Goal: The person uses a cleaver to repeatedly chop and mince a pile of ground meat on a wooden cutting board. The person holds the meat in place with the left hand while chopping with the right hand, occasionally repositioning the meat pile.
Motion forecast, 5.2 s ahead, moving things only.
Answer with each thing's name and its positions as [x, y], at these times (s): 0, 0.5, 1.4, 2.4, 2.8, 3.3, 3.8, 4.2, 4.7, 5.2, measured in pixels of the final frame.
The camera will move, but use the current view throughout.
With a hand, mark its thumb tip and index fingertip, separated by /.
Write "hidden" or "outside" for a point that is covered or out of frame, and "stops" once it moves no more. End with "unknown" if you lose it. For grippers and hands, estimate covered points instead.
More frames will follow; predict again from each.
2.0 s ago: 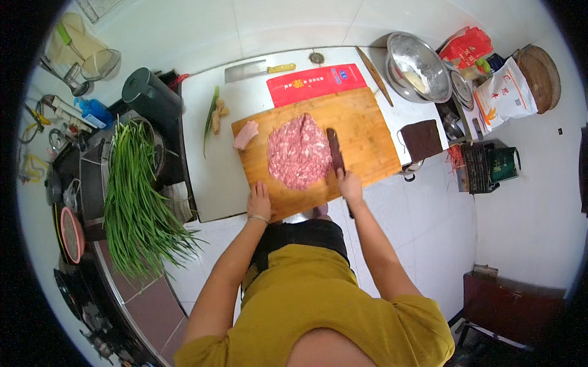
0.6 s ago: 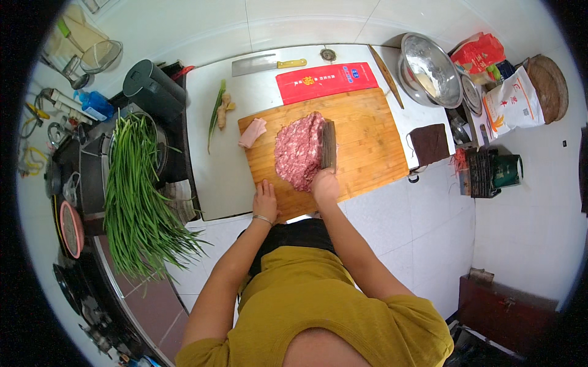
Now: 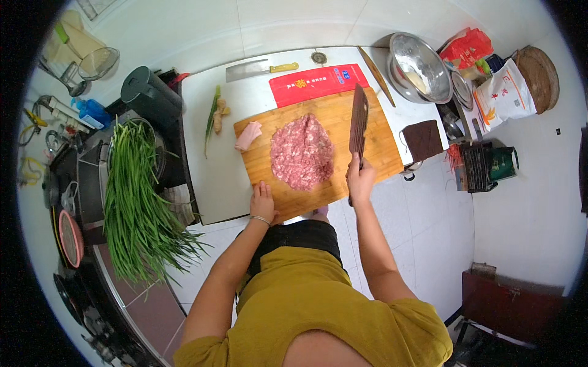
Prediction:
black-handled cleaver: [358, 128] [337, 148] [344, 132] [327, 146] [324, 145] [344, 126] [326, 150] [317, 149] [316, 144] [322, 135]
left hand: [275, 213]/[267, 185] [275, 211]/[268, 185] [274, 207]/[267, 186] [273, 207]/[266, 184] [274, 207]/[266, 185] [274, 209]/[266, 184] [273, 209]/[266, 184] [272, 203]/[267, 187] [273, 207]/[267, 186] [273, 198]/[268, 188]
right hand: [349, 158]/[347, 168] [344, 162]/[342, 175] [354, 150]/[348, 166] [337, 154]/[337, 169] [336, 155]/[338, 170] [349, 148]/[341, 165] [332, 159]/[332, 171] [330, 161]/[330, 176] [327, 157]/[330, 170] [330, 158]/[329, 171]

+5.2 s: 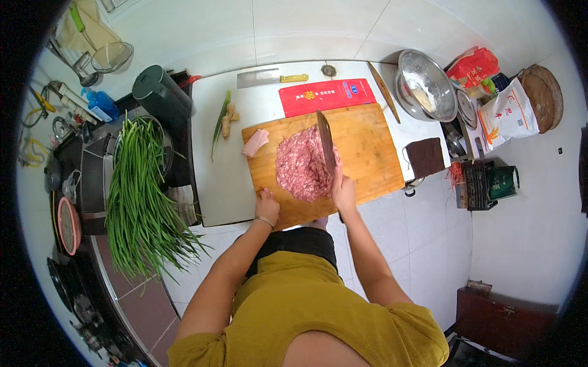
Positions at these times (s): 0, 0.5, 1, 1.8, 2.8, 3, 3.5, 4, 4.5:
black-handled cleaver: [327, 147] [314, 163] [324, 149] [337, 145] [322, 151] [348, 126] [331, 164] [350, 153] [337, 173]
right hand: [334, 170]/[331, 183] [327, 176]/[329, 184] [336, 166]/[334, 182] [343, 165]/[339, 181] [336, 160]/[333, 176] [348, 151]/[340, 168] [340, 175]/[339, 189] [358, 175]/[349, 194] [345, 186]/[339, 199]

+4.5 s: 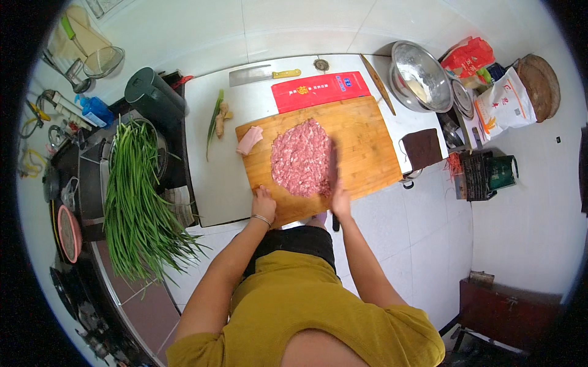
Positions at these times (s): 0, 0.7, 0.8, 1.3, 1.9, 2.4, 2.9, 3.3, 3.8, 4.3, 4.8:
black-handled cleaver: [333, 167] [357, 183] [355, 189] [332, 188] [324, 152] [325, 140] [338, 129] [330, 137] [312, 155] [319, 148] [336, 141]
right hand: [341, 180]/[336, 194] [363, 200]/[346, 212] [361, 204]/[344, 215] [336, 201]/[316, 209] [319, 165]/[318, 183] [336, 163]/[334, 179] [344, 152]/[339, 172] [338, 160]/[333, 174] [325, 169]/[329, 182] [330, 168]/[329, 180] [337, 163]/[334, 174]

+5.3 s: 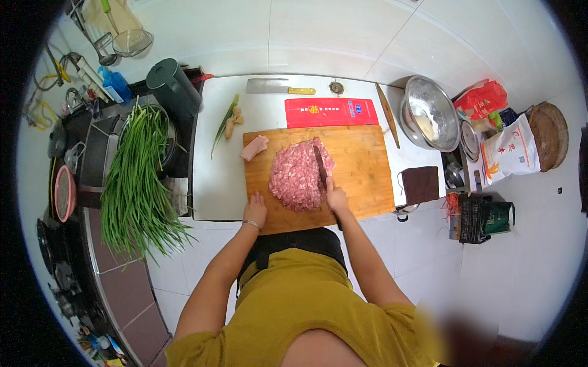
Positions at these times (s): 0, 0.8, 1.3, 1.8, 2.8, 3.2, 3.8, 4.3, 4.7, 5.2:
black-handled cleaver: [321, 169] [347, 170] [326, 154] [311, 173] [347, 161] [335, 162] [315, 169] [315, 154] [310, 154] [300, 169]
right hand: [329, 179]/[330, 191] [360, 177]/[356, 195] [338, 155]/[345, 174] [319, 193]/[333, 194] [347, 183]/[337, 203] [339, 186]/[327, 202] [323, 180]/[320, 197] [317, 173]/[314, 186] [314, 177]/[311, 187] [307, 180]/[312, 186]

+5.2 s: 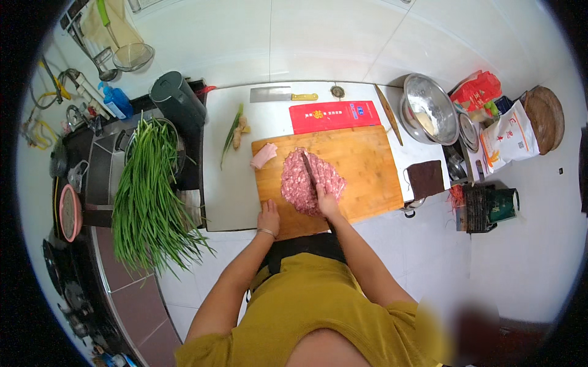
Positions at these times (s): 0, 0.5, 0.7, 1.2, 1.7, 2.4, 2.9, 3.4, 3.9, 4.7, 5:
black-handled cleaver: [310, 172] [324, 163] [322, 176] [333, 166] [351, 163] [343, 156] [319, 179] [323, 176] [339, 163] [349, 161] [352, 164]
right hand: [318, 183]/[322, 188] [333, 181]/[331, 192] [333, 190]/[334, 201] [346, 181]/[343, 201] [351, 183]/[345, 197] [347, 181]/[339, 200] [330, 191]/[330, 195] [334, 189]/[332, 204] [344, 187]/[336, 204] [351, 184]/[343, 202] [359, 181]/[353, 201]

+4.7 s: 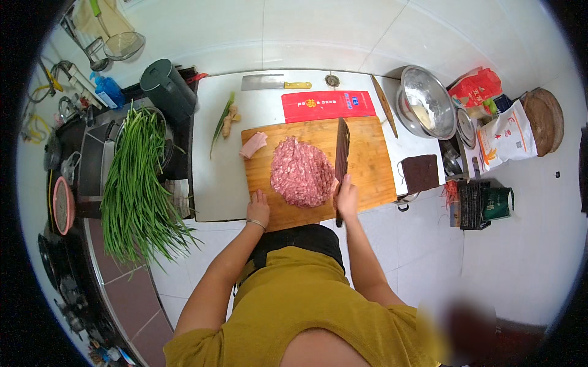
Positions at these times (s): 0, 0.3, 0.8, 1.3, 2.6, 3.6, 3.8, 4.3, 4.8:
black-handled cleaver: [342, 153] [345, 155] [341, 167] [336, 175] [313, 165] [310, 169] [314, 163] [280, 185] [284, 185]
right hand: [343, 177]/[335, 195] [352, 174]/[345, 194] [351, 179]/[344, 195] [348, 184]/[341, 202] [308, 178]/[310, 197] [324, 184]/[324, 194] [325, 182]/[328, 199] [297, 203]/[305, 220] [299, 201]/[308, 212]

